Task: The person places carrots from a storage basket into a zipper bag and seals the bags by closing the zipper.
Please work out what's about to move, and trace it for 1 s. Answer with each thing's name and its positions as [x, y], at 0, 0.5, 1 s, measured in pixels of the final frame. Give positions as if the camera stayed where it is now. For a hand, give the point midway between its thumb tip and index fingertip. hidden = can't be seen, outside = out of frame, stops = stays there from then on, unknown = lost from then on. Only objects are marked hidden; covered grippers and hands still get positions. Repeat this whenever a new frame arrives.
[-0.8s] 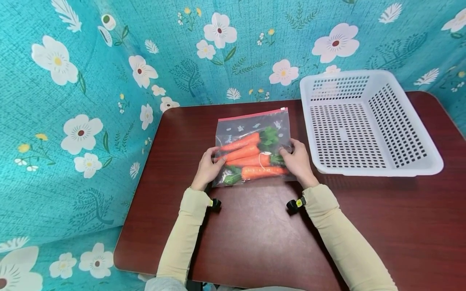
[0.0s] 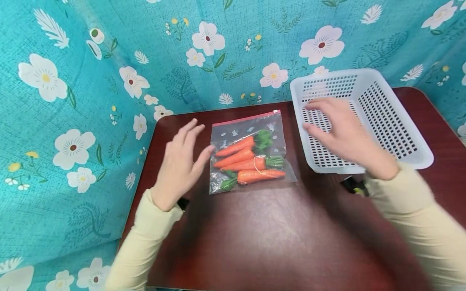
left hand: [212, 137] [196, 87] unknown
right hand: [308, 117] [352, 64] unknown

